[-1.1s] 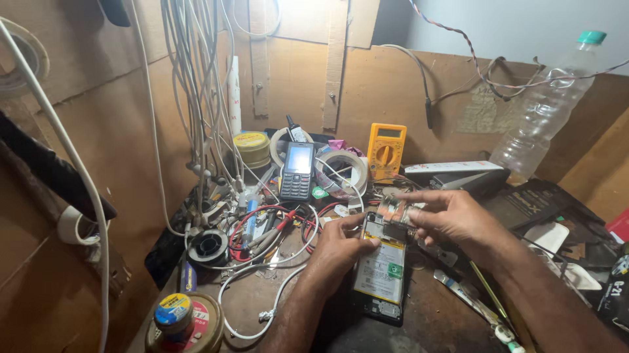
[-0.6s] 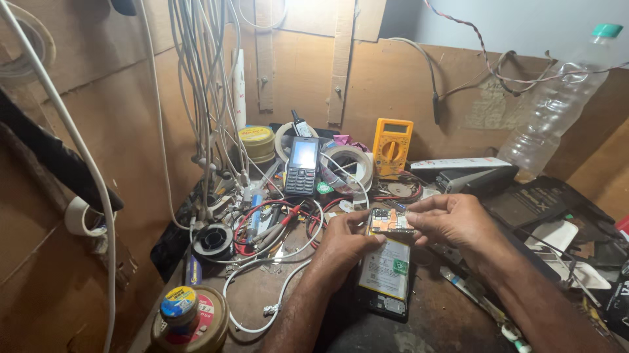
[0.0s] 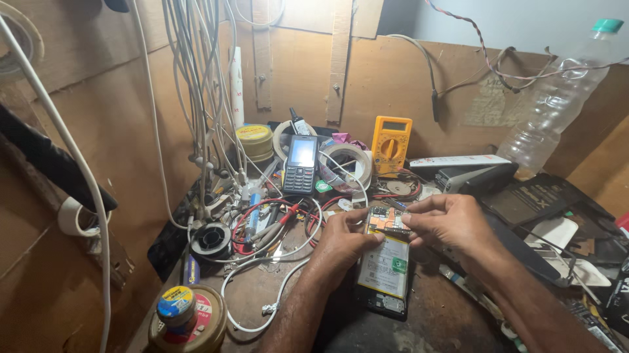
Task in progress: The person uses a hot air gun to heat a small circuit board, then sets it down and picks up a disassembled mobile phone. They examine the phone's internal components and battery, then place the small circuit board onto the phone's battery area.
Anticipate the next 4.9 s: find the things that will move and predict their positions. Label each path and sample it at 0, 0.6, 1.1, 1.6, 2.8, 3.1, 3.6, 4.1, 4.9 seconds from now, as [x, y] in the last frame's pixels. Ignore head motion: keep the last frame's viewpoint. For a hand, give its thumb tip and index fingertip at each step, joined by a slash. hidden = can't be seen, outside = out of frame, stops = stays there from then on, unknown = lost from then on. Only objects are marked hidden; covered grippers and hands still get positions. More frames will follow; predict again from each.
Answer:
left hand: [382, 238]/[378, 213] [382, 238]/[379, 213] [382, 239]/[381, 213] [380, 239]/[376, 213] [382, 238]/[378, 211] [382, 239]/[379, 212] [381, 239]/[377, 213] [380, 239]/[380, 216] [374, 217]/[376, 231]

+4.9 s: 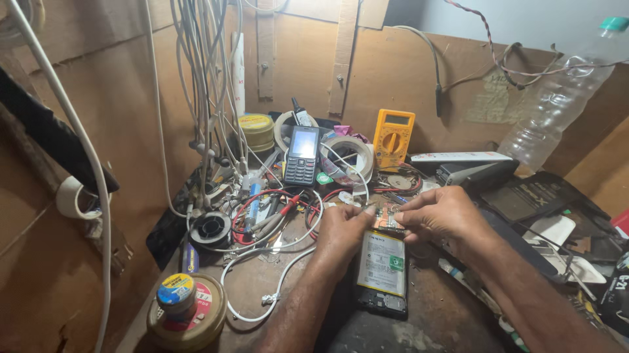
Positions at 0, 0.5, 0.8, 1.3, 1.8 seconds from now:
right hand: [401, 218]/[403, 216] [399, 214]/[402, 212] [399, 213]/[401, 211] [404, 205]/[405, 209] [395, 218]/[399, 225]

